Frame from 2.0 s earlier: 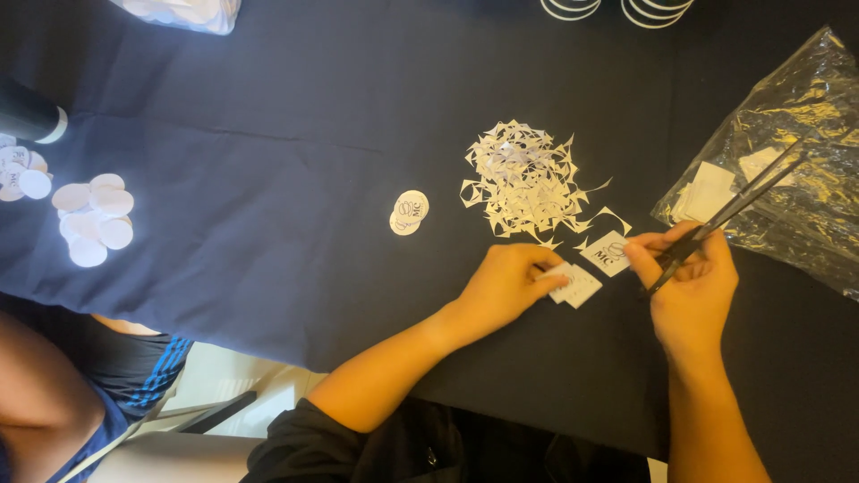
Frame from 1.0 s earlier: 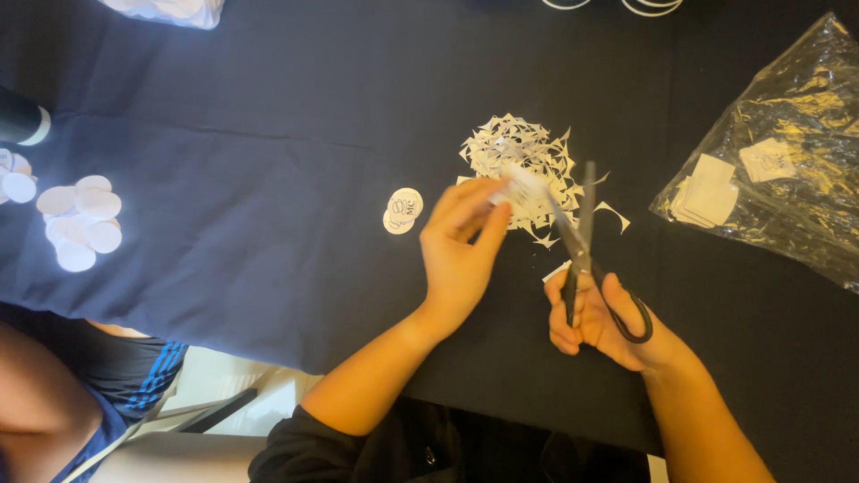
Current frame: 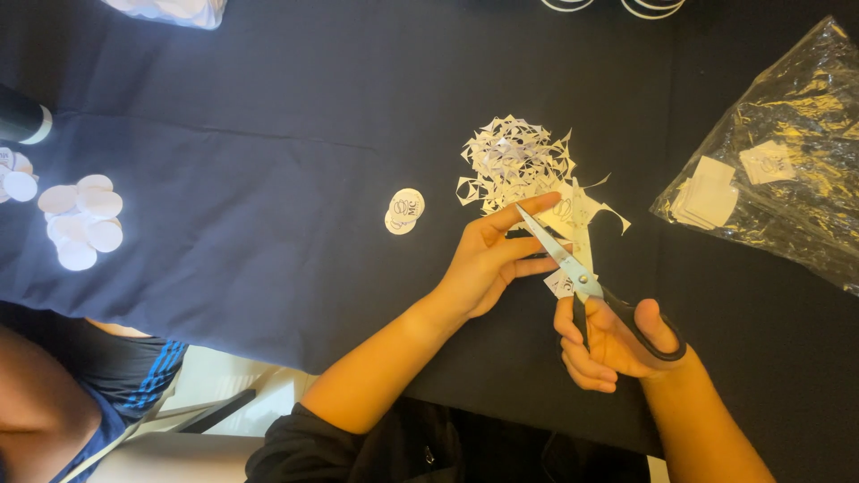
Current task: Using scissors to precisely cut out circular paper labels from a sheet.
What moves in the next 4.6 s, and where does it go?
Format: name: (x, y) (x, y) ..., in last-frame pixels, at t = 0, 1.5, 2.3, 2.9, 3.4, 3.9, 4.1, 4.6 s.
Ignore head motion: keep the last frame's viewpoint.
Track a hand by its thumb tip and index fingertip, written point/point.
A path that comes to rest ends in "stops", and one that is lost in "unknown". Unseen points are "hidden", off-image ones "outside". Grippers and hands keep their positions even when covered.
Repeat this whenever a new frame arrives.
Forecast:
black-handled scissors: (584, 280) (590, 268) (587, 263) (585, 259) (581, 260) (574, 261) stops
white paper label with MC logo: (570, 212) (540, 220) (523, 216) (525, 216) (520, 211) (529, 209) (530, 210) (521, 207)
left hand: (545, 241)/(556, 199) (526, 224)/(528, 210) (505, 224)/(522, 202) (505, 223)/(521, 203) (506, 215)/(512, 203) (511, 219)/(515, 206) (515, 221)/(514, 210) (508, 218)/(519, 201)
right hand: (670, 297)/(578, 341) (586, 318)/(558, 317) (579, 310)/(556, 310) (574, 300)/(548, 301) (557, 299)/(536, 282) (564, 298)/(539, 289) (552, 305)/(529, 293) (552, 290)/(532, 284)

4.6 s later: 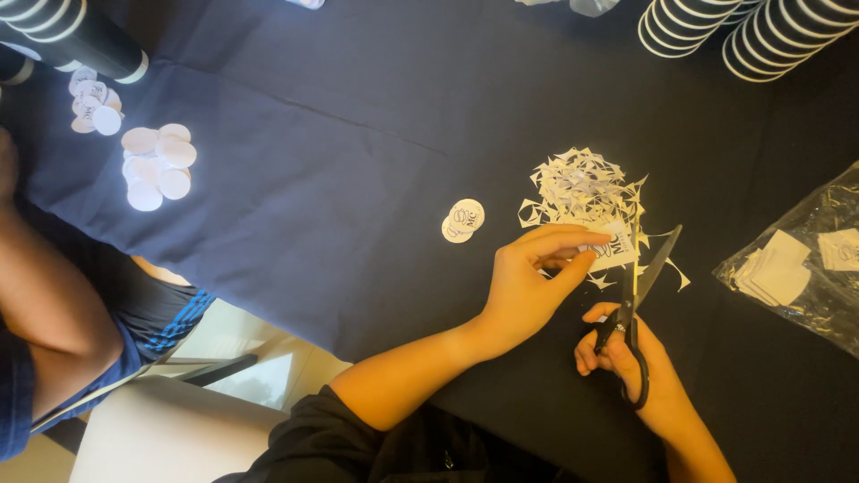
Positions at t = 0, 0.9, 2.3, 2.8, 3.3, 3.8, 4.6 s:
black-handled scissors: (631, 306) (626, 319) (637, 317) (639, 317) (642, 317) stops
white paper label with MC logo: (607, 246) (624, 260) (631, 279) (630, 276) (629, 272) (632, 266) (637, 273)
left hand: (589, 253)/(606, 239) (612, 278)/(616, 255) (630, 298)/(631, 274) (627, 291)/(630, 268) (622, 285)/(631, 263) (619, 279)/(613, 232) (623, 286)/(633, 255)
right hand: (611, 332)/(586, 320) (605, 356)/(584, 336) (612, 349)/(597, 346) (602, 340)/(599, 343) (605, 340)/(609, 353) stops

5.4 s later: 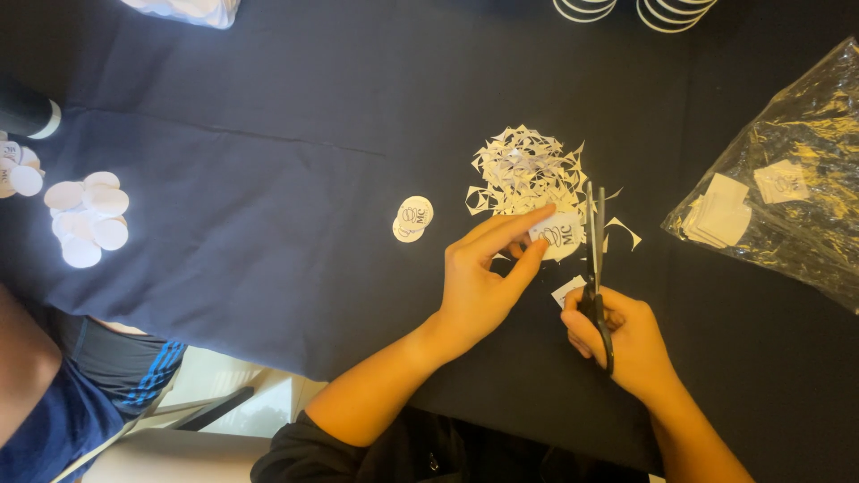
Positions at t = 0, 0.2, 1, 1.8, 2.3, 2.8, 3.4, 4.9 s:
white paper label with MC logo: (557, 236) (558, 236) (568, 251) (561, 245) (566, 251) (566, 252) (561, 248) (558, 245)
left hand: (541, 242)/(549, 211) (545, 247)/(543, 220) (551, 250)/(559, 221) (545, 248)/(546, 221) (549, 255)/(550, 228) (550, 257)/(551, 231) (544, 250)/(550, 225) (546, 248)/(550, 230)

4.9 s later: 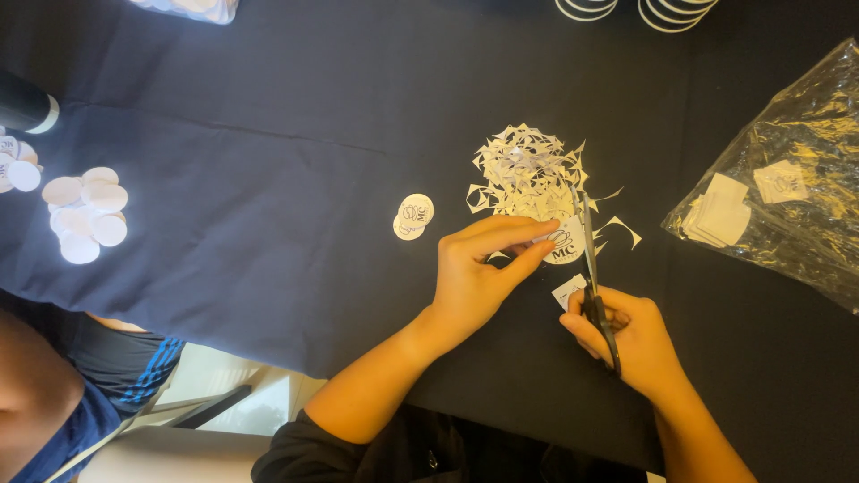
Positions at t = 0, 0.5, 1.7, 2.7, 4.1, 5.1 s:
left hand: (549, 246)/(554, 227) (555, 252)/(551, 233) (565, 261)/(559, 232) (560, 258)/(547, 229) stops
right hand: (560, 317)/(576, 331) (558, 322)/(559, 318) (550, 321)/(553, 324) (557, 317)/(558, 321) (559, 318)/(565, 328) (563, 315)/(570, 328)

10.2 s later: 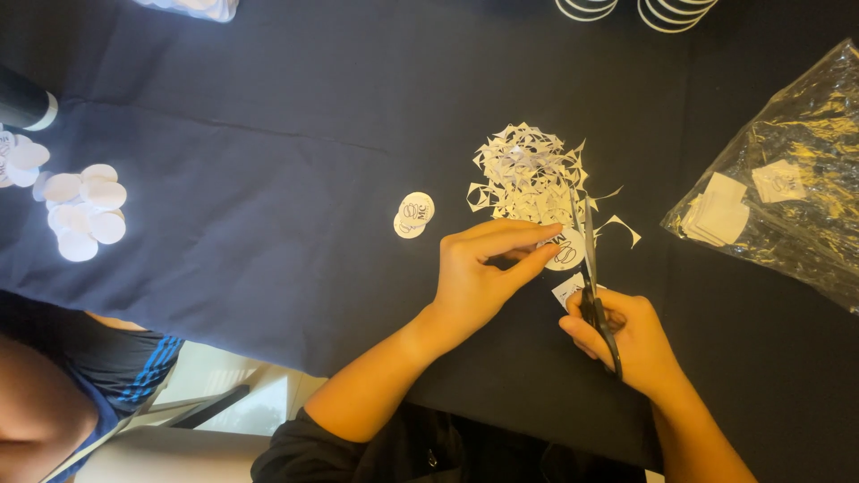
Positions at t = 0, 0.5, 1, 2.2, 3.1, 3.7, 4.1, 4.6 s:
black-handled scissors: (591, 283) (586, 278) (575, 273) (648, 254) (596, 326) (680, 261) (676, 276) (664, 283)
white paper label with MC logo: (562, 250) (558, 247) (491, 206) (421, 209) (424, 222) stops
square white paper label: (597, 285) (597, 285) (597, 285) (597, 285) (597, 285) (597, 285) (605, 284) (615, 219)
left hand: (553, 249)/(557, 230) (547, 244)/(556, 226) (483, 203)/(490, 188) (446, 240)/(439, 202) (576, 274)/(572, 275) (602, 276)/(604, 243) (596, 294)/(624, 271) (618, 229)/(619, 186)
right hand: (559, 321)/(578, 331) (557, 319)/(578, 332) (610, 271)/(553, 321) (643, 309)/(681, 276) (609, 376)/(623, 314) (663, 305)/(692, 275) (652, 317)/(684, 288) (642, 326)/(655, 289)

